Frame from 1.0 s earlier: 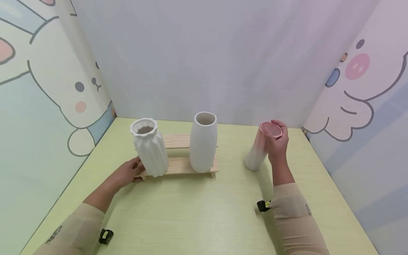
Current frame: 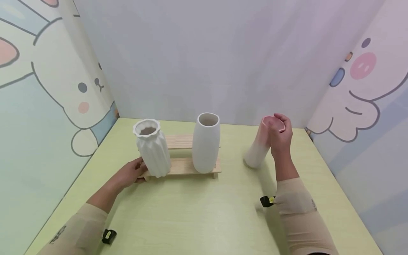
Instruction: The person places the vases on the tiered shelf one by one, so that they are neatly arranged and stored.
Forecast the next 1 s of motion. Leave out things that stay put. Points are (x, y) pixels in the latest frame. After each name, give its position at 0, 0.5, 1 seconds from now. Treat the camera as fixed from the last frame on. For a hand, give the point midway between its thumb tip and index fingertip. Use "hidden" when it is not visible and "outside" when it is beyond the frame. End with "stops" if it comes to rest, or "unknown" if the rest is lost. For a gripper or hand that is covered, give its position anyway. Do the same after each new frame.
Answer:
pink and white gradient vase: (262, 143) (254, 129) (241, 116)
right hand: (275, 117) (265, 100) (249, 86)

